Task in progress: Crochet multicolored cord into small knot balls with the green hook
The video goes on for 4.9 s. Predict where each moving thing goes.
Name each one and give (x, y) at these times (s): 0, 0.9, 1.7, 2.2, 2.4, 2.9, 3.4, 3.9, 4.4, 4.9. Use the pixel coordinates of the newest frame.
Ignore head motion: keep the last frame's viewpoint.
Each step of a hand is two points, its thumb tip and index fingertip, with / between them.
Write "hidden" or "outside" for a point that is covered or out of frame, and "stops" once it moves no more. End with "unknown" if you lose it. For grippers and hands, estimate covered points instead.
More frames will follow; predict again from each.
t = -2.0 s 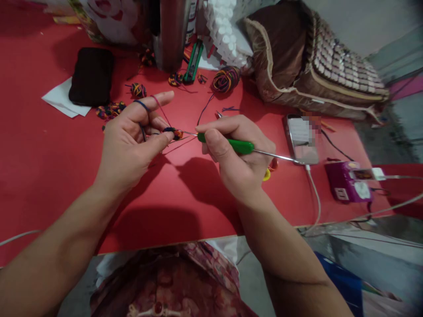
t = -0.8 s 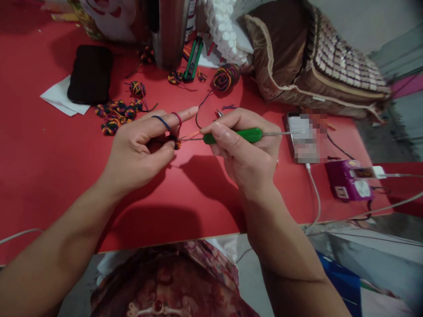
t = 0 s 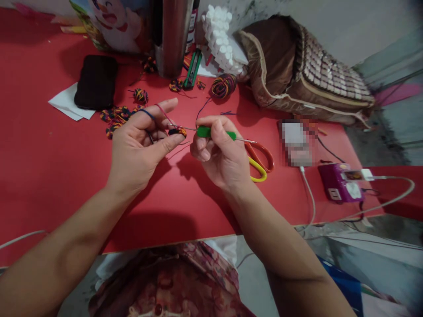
green-handled crochet hook: (217, 134) (213, 134) (212, 134) (209, 155) (213, 146) (222, 141) (235, 138) (219, 134) (218, 133) (214, 139)
left hand: (188, 135)/(179, 108) (182, 136)/(176, 105) (183, 132)/(175, 104) (199, 140)/(178, 108) (196, 137)/(177, 108) (185, 136)/(172, 105) (186, 138)/(178, 112) (191, 137)/(179, 106) (190, 139)/(180, 109) (188, 136)/(179, 111)
right hand: (215, 114)/(196, 124) (207, 117)/(194, 122) (208, 116)/(192, 121) (190, 143)/(179, 134) (198, 139)/(185, 130) (212, 125)/(197, 124) (222, 121)/(210, 128) (218, 110)/(200, 121) (220, 110)/(198, 119) (209, 119)/(194, 132)

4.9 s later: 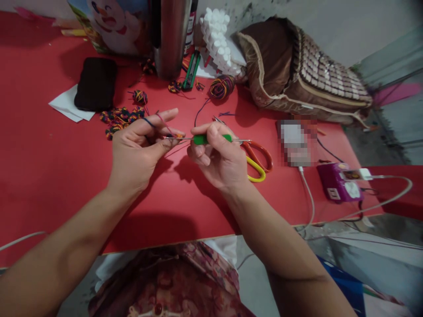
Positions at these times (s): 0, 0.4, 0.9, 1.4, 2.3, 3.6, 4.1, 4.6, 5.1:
green-handled crochet hook: (212, 139) (217, 134) (214, 133) (218, 133) (223, 135) (222, 137) (224, 138) (223, 138) (211, 138)
left hand: (187, 136)/(177, 112) (188, 139)/(181, 121) (188, 143)/(177, 116) (183, 142)/(173, 111) (181, 143)/(179, 117) (184, 145)/(181, 120) (183, 145)/(181, 113) (185, 147)/(183, 112) (184, 142)/(170, 97)
right hand: (207, 120)/(192, 132) (214, 115)/(197, 123) (212, 113)/(194, 121) (210, 114)/(200, 122) (216, 112)/(204, 127) (224, 104)/(203, 130) (216, 108)/(204, 131) (219, 106)/(204, 131) (202, 121)/(192, 127)

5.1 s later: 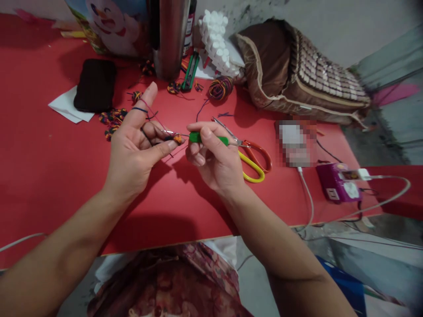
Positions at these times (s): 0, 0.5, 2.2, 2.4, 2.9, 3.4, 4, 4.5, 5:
green-handled crochet hook: (209, 139) (210, 146) (210, 148) (215, 148) (232, 144) (230, 142) (209, 139) (204, 157) (220, 140)
small multicolored crochet piece with cord: (176, 138) (174, 135) (180, 142) (178, 141) (174, 144) (175, 154) (181, 138) (181, 137) (184, 154)
left hand: (182, 143)/(169, 98) (181, 140)/(154, 87) (183, 142)/(174, 104) (181, 142)/(171, 104) (179, 143)/(174, 108) (186, 158)/(187, 115) (190, 143)/(180, 107) (195, 139)/(179, 110) (192, 155)/(194, 124)
right hand: (200, 122)/(190, 129) (196, 134)/(184, 132) (196, 138)/(177, 127) (200, 139)/(186, 129) (216, 131)/(201, 132) (222, 126)/(205, 139) (201, 120)/(188, 126) (185, 150)/(174, 134) (214, 105)/(197, 141)

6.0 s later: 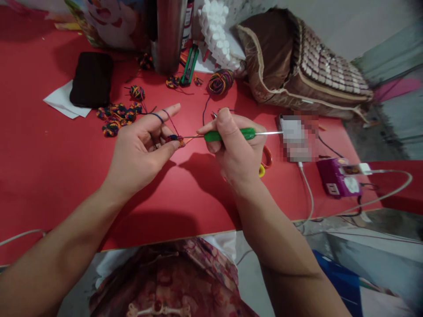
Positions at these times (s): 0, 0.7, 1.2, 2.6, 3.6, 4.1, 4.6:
green-handled crochet hook: (230, 135) (194, 162) (208, 170) (224, 131) (217, 134) stops
small multicolored crochet piece with cord: (178, 141) (170, 135) (173, 135) (180, 133) (181, 144) stops
left hand: (189, 141)/(187, 109) (174, 138)/(173, 115) (187, 136)/(179, 102) (191, 138)/(182, 113) (192, 148)/(183, 120) (192, 149)/(182, 125) (191, 142)/(183, 120)
right hand: (228, 103)/(196, 132) (167, 163)/(157, 147) (177, 155)/(168, 143) (221, 87)/(200, 125) (211, 94)/(193, 131) (210, 94)/(192, 126) (216, 87)/(195, 130)

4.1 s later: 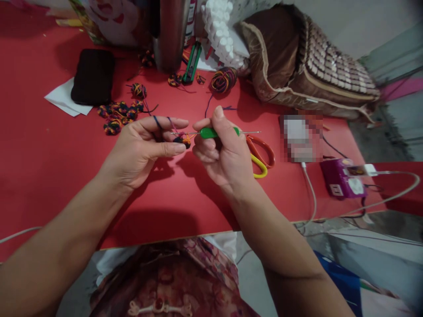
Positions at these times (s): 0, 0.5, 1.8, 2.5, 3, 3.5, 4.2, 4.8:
left hand: (194, 148)/(184, 123) (193, 141)/(185, 118) (192, 140)/(179, 103) (190, 140)/(181, 121) (191, 141)/(174, 129) (191, 143)/(182, 116) (194, 135)/(180, 97) (192, 135)/(175, 100)
right hand: (213, 92)/(194, 124) (219, 85)/(197, 129) (209, 103)/(195, 138) (220, 90)/(195, 123) (222, 86)/(195, 122) (226, 85)/(196, 121) (222, 99)/(195, 127) (213, 106)/(188, 137)

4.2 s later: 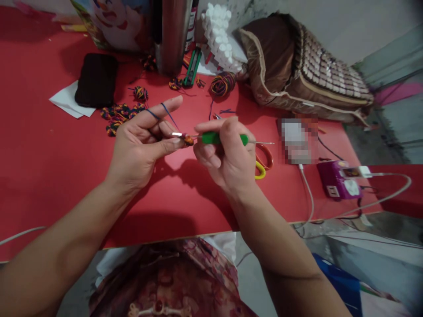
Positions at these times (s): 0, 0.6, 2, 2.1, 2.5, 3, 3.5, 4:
green-handled crochet hook: (225, 139) (216, 141) (213, 144) (212, 140) (215, 136) (211, 136) (213, 138) (208, 154)
left hand: (195, 137)/(182, 101) (193, 137)/(177, 103) (192, 138)/(184, 104) (187, 136)/(179, 107) (189, 139)/(177, 105) (192, 134)/(177, 102) (191, 133)/(172, 98) (190, 137)/(177, 105)
right hand: (222, 103)/(196, 129) (214, 109)/(189, 138) (201, 142)/(193, 145) (201, 129)/(193, 138) (209, 114)/(193, 122) (204, 115)/(188, 122) (202, 120)/(189, 123) (192, 144)/(178, 129)

